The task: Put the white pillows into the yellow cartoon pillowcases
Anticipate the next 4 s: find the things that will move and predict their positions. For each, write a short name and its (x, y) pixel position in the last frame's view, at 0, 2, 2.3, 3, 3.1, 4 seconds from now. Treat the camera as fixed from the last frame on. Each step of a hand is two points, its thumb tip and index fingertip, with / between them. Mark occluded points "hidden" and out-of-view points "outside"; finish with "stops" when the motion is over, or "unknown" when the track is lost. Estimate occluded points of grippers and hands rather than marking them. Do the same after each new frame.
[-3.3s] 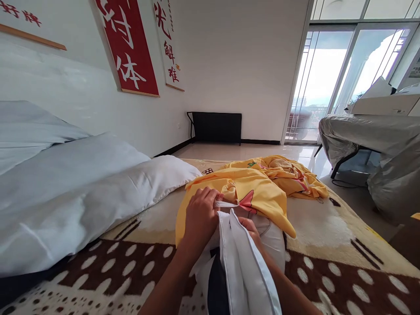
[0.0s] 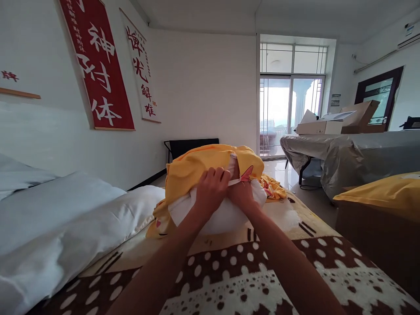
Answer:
white pillow: (220, 210) (253, 217) (235, 218) (227, 222) (225, 224) (219, 221)
yellow cartoon pillowcase: (211, 171) (207, 189) (212, 196) (212, 247) (211, 247) (208, 258)
left hand: (224, 175)/(225, 179) (239, 199)/(240, 201) (207, 199)/(211, 196) (171, 196)/(177, 193) unknown

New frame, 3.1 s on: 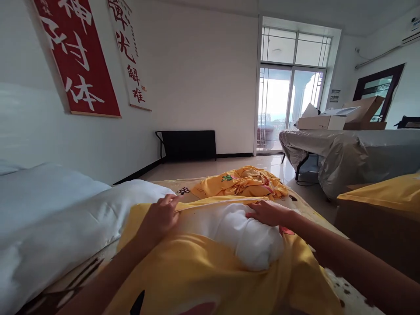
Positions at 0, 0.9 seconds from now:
yellow cartoon pillowcase: (210, 258) (210, 281)
right hand: (247, 215)/(251, 214) (280, 240)/(291, 236)

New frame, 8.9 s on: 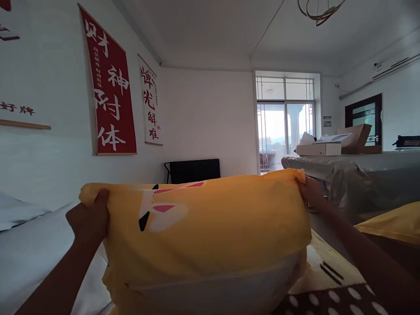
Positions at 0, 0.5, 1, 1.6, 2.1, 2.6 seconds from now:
white pillow: (210, 289) (203, 269) (233, 226) (220, 234) (205, 255) (208, 202)
yellow cartoon pillowcase: (200, 241) (197, 227) (210, 196) (206, 211) (198, 237) (204, 172)
right hand: (296, 179)/(298, 183) (284, 165)/(286, 169) (208, 114)/(203, 114) (257, 171)/(241, 158) (253, 183)/(248, 180) (259, 128)/(259, 124)

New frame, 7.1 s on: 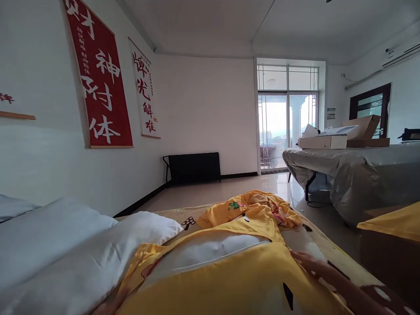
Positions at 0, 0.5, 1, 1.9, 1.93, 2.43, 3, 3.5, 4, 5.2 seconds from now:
white pillow: (203, 254) (207, 260) (224, 281) (231, 285) (227, 284) (218, 286) (215, 292) (211, 297) hidden hidden
yellow cartoon pillowcase: (217, 276) (210, 293) (236, 294) (221, 264) (221, 262) (217, 260) (218, 260) (221, 259) (218, 260) (222, 256)
right hand: (289, 246)/(291, 263) (301, 249)/(308, 262) (288, 247)/(287, 244) (274, 250)/(265, 247) (276, 249)/(267, 245) (281, 241)/(271, 229) (291, 237)/(284, 234) (287, 238)/(279, 233) (292, 238)/(284, 233) (294, 239)/(281, 230)

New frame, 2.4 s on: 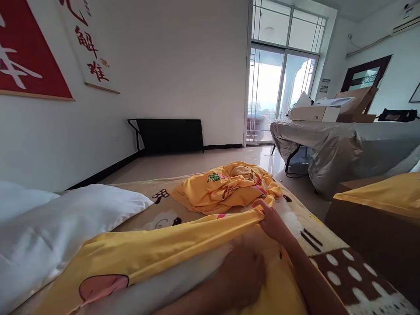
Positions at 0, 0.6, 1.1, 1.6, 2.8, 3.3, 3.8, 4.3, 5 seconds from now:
white pillow: (180, 280) (178, 283) (174, 286) hidden hidden (175, 278) (180, 282) stops
left hand: (263, 273)/(258, 276) (268, 234)/(269, 242) (265, 230)/(264, 234) unknown
right hand: (261, 220)/(251, 208) (273, 215)/(265, 211) (269, 216)/(260, 211) (274, 217)/(266, 211) (276, 218)/(263, 208) (263, 217)/(257, 209) (270, 216)/(257, 205) (268, 216)/(257, 210) (266, 214)/(257, 209)

